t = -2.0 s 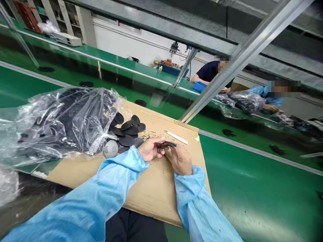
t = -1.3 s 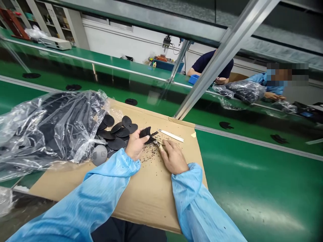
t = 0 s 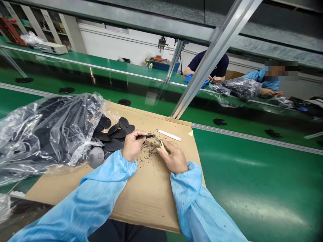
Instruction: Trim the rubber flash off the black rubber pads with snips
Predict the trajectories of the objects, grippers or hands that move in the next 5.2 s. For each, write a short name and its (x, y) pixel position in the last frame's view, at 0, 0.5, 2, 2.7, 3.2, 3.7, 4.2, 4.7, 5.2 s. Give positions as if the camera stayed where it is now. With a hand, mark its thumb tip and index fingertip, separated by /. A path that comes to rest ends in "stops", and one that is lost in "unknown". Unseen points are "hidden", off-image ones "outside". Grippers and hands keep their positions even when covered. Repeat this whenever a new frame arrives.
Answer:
cream-handled snips: (161, 144) (167, 142) (156, 148) (153, 149) (163, 144) (165, 148) (164, 143) (165, 142) (166, 141)
curved black rubber piece: (146, 136) (147, 138) (146, 138) (147, 141) (142, 133) (150, 138) (154, 139) (140, 142) (127, 145)
left hand: (146, 137)/(147, 135) (150, 136)/(147, 129) (144, 142)/(149, 135) (144, 145)/(150, 138) (146, 138)/(145, 134) (154, 143)/(153, 136) (149, 136)/(151, 133) unknown
right hand: (159, 148)/(158, 140) (163, 145)/(164, 136) (155, 151)/(156, 141) (155, 153)/(154, 144) (160, 146)/(162, 138) (159, 147)/(159, 139) (162, 146)/(162, 143) (129, 133)/(129, 129) (124, 123)/(125, 125)

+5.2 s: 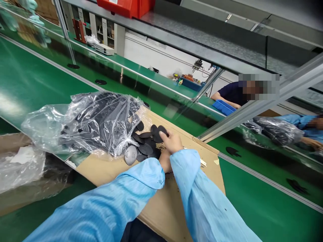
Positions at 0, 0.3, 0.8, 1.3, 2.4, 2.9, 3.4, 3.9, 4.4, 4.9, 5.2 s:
curved black rubber piece: (157, 153) (175, 149) (172, 151) (173, 154) (174, 151) (175, 155) (175, 153) (193, 133) (177, 122) stops
oval black rubber pad: (161, 133) (193, 157) (182, 154) (182, 159) (179, 152) (178, 154) (178, 153) (193, 132) (178, 121) stops
curved black rubber piece: (233, 152) (233, 152) (233, 152) (233, 152) (233, 152) (233, 152) (233, 152) (233, 152) (233, 152) (233, 152) (235, 144)
left hand: (182, 151)/(182, 149) (179, 151)/(179, 145) (188, 158)/(184, 150) (192, 162)/(187, 156) (187, 153)/(181, 148) (188, 152)/(187, 156) (186, 151)/(183, 148) (179, 149)/(175, 142) (181, 151)/(178, 145) (182, 153)/(178, 147) (183, 155)/(180, 149)
right hand: (162, 133)/(160, 134) (196, 154)/(194, 151) (189, 157)/(186, 153) (189, 160)/(190, 171) (186, 164)/(185, 152) (189, 163)/(184, 156) (190, 162)/(186, 154) (197, 133)/(196, 132) (211, 149)/(209, 148) (222, 151)/(222, 147) (220, 149)/(218, 146)

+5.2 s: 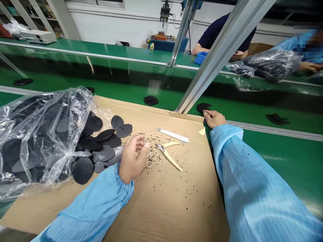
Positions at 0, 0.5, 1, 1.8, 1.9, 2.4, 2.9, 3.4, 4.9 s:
cream-handled snips: (167, 152) (167, 152) (167, 152) (167, 152) (167, 152) (167, 152) (167, 152) (165, 149) (156, 159)
curved black rubber piece: (203, 108) (195, 109) (193, 109) (200, 130) (191, 141) hidden (107, 176) (99, 181) (99, 187)
left hand: (148, 144)/(145, 137) (148, 146)/(147, 139) (148, 147)/(147, 140) (145, 145)/(145, 139) (144, 143)/(145, 140) (145, 143)/(144, 143) (143, 143)/(141, 134) (139, 137)/(140, 136) (139, 136)/(138, 138)
right hand: (205, 114)/(202, 111) (202, 114)/(205, 108) (202, 114)/(201, 112) (221, 122)/(225, 128) (218, 128)/(221, 132) (157, 162)/(153, 151) (163, 158)/(164, 142) (163, 157)/(164, 140) (156, 164)/(155, 150)

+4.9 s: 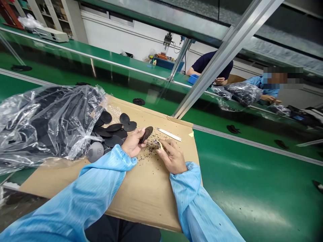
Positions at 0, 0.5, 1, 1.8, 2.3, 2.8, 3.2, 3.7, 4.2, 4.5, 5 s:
curved black rubber piece: (146, 134) (147, 140) (147, 142) (145, 129) (132, 122) (140, 129) (146, 134) (148, 134) (148, 139) stops
oval black rubber pad: (114, 128) (114, 128) (114, 128) (114, 128) (110, 129) (140, 134) (163, 138) (155, 138) (156, 140) stops
left hand: (147, 128)/(145, 131) (150, 132)/(150, 133) (150, 133)/(151, 135) (149, 132)/(144, 130) (139, 116)/(137, 116) unknown
right hand: (158, 150)/(158, 140) (155, 152)/(154, 142) (155, 153)/(154, 144) (162, 147)/(162, 138) (108, 127)/(106, 126) (130, 125)/(127, 123) (165, 144)/(159, 140) (162, 141)/(161, 135) (157, 140)/(157, 143) (158, 142)/(159, 152) (156, 143)/(157, 150)

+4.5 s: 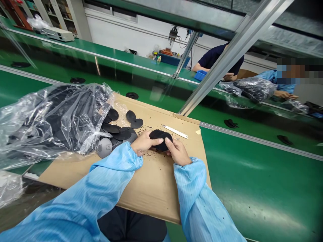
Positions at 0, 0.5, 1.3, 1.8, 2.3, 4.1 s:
curved black rubber piece: (157, 138) (157, 137) (160, 136) (158, 134) (175, 100) (165, 103)
oval black rubber pad: (165, 141) (164, 139) (162, 134) (163, 135) (174, 99) (165, 102)
left hand: (165, 140)/(164, 136) (164, 138)/(162, 132) (162, 133)/(165, 139) (162, 132)/(158, 126) (156, 129)/(151, 124) (173, 156)/(177, 144)
right hand: (165, 139)/(166, 149) (163, 139)/(165, 147) (164, 142)/(160, 138) (162, 140)/(162, 135) (173, 100)/(175, 97) (152, 143)/(155, 152)

